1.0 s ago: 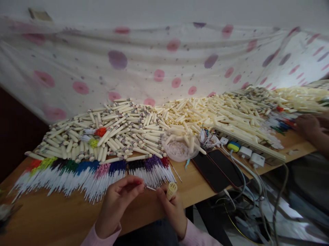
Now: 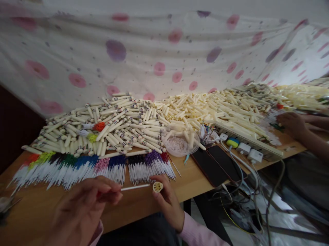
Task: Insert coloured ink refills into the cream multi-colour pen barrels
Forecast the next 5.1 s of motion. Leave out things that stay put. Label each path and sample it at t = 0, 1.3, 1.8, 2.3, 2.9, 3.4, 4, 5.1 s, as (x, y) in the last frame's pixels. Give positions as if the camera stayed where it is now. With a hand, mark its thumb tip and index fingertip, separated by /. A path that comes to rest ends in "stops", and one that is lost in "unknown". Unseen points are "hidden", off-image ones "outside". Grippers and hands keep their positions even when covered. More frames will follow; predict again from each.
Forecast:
cream multi-colour pen barrel: (158, 187) (149, 187) (151, 186) (150, 187) (149, 189) stops
red ink refill: (133, 187) (139, 186) (139, 180) (139, 183) (136, 187) (136, 188) (137, 188) hidden
left hand: (98, 185)/(108, 190) (138, 178)/(141, 180) (143, 179)/(143, 175) (139, 182)/(139, 168) (134, 188)/(138, 187) (133, 187)/(137, 189) (136, 187)/(137, 185) (137, 185)/(137, 179)
right hand: (153, 192)/(150, 180) (151, 191)/(146, 184) (151, 189)/(148, 183) (150, 191)/(147, 185) (149, 193)/(146, 185) (148, 193)/(145, 185) (148, 195)/(145, 187) (148, 195)/(144, 188)

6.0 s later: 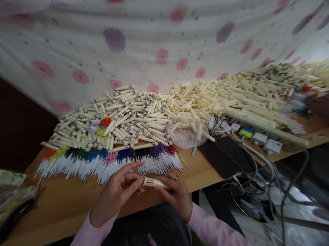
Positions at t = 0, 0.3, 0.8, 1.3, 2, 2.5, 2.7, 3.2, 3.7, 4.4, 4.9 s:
cream multi-colour pen barrel: (155, 182) (157, 182) (154, 205) (154, 205) (166, 181) (166, 186) (167, 185) (165, 181) (160, 178) stops
purple ink refill: hidden hidden hidden hidden (151, 162) (157, 175) (157, 175) (153, 174) (140, 176) (145, 177) (150, 178)
left hand: (145, 178)/(145, 163) (144, 175)/(142, 164) (160, 152)/(156, 157) (160, 153)/(157, 158) (156, 152)/(154, 157) (153, 167)/(152, 166) (150, 167)/(155, 166) (145, 166)/(146, 165) (125, 172)/(127, 174) (141, 172)/(144, 177) (149, 173)/(144, 170)
right hand: (156, 187)/(153, 180) (157, 185)/(156, 185) (155, 199)/(160, 200) (153, 200)/(157, 200) (165, 184)/(163, 182) (164, 187)/(159, 189) (165, 187)/(162, 190) (162, 183)/(158, 183) (160, 183)/(156, 171) stops

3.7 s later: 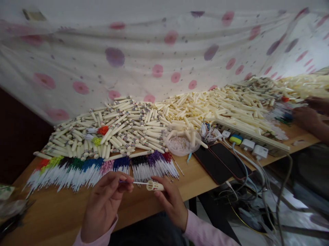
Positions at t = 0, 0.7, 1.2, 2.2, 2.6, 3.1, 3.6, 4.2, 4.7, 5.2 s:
cream multi-colour pen barrel: (155, 186) (155, 187) (155, 187) (155, 185) (153, 187) (152, 187) (152, 187) (152, 188) (162, 192) (163, 194)
purple ink refill: (136, 182) (141, 184) (145, 185) hidden hidden hidden hidden hidden hidden hidden
left hand: (121, 179)/(124, 181) (137, 179)/(140, 183) (144, 180)/(140, 178) (146, 179)/(137, 173) (143, 182)/(135, 173) (145, 181)/(137, 175) (135, 165)/(133, 168) (133, 167)/(133, 171) (159, 182)/(155, 184) (151, 172)/(154, 171)
right hand: (156, 191)/(151, 179) (154, 192)/(150, 180) (154, 192)/(150, 181) (153, 188)/(151, 181) (151, 190)/(150, 182) (153, 190)/(151, 182) (151, 191)/(150, 188) (152, 193)/(151, 190) (160, 192)/(158, 197) (160, 196)/(160, 201)

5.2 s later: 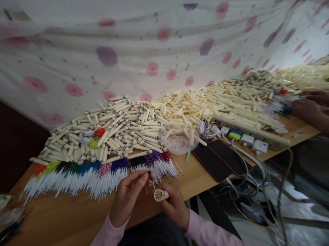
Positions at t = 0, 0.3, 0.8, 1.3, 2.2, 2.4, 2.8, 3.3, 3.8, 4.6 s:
cream multi-colour pen barrel: (161, 195) (160, 197) (158, 197) (154, 184) (153, 185) (154, 185) (153, 187) (153, 189) (153, 192) (141, 196)
black ink refill: (153, 182) (152, 185) (151, 186) (132, 181) (136, 183) (137, 182) (139, 183) hidden hidden hidden
left hand: (148, 174)/(151, 172) (147, 175)/(151, 178) (145, 176)/(148, 178) (105, 181)/(109, 179) (125, 180)/(129, 181) (126, 177)/(130, 177) (137, 178)/(137, 178) (142, 182)/(139, 173) (141, 188)/(138, 174) (121, 187)/(117, 181)
right hand: (159, 198)/(159, 203) (157, 197)/(156, 201) (157, 197)/(154, 200) (158, 189)/(151, 180) (155, 190)/(150, 183) (154, 191)/(151, 183) (153, 194)/(149, 186) (152, 195)/(148, 186) (152, 198)/(148, 191) (177, 163)/(153, 165)

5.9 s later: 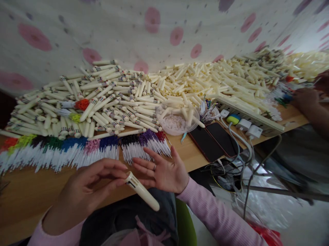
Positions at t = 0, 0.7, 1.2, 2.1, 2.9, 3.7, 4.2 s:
cream multi-colour pen barrel: (143, 192) (146, 209) (142, 172) (153, 163) (164, 158) (156, 165) (141, 171)
blue ink refill: hidden hidden hidden (112, 157) (144, 161) (125, 166) (97, 179)
left hand: (126, 178)/(126, 170) (143, 190)/(156, 185) (116, 150)/(113, 149) (111, 148)/(111, 151) (140, 154)/(139, 148) (106, 162)/(112, 156) (66, 179)/(63, 177)
right hand: (171, 145)/(145, 149) (175, 144)/(145, 148) (146, 191)/(139, 187) (152, 181)/(153, 179) (150, 168)/(154, 180) (149, 175)/(149, 179) (145, 173)/(152, 181)

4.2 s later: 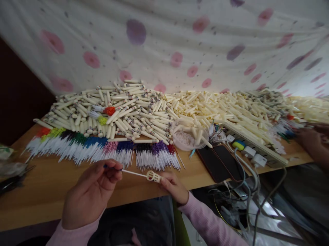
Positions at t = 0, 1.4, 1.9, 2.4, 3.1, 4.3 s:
blue ink refill: (129, 172) (136, 173) (137, 170) hidden hidden hidden
left hand: (107, 166)/(107, 164) (127, 170)/(130, 167) (134, 168)/(135, 166) (143, 169)/(141, 162) (139, 173)/(139, 160) (113, 147)/(110, 151)
right hand: (161, 178)/(162, 189) (157, 179)/(149, 184) (156, 178)/(150, 183) (155, 178)/(148, 184) (152, 180)/(153, 188) (156, 176)/(161, 185)

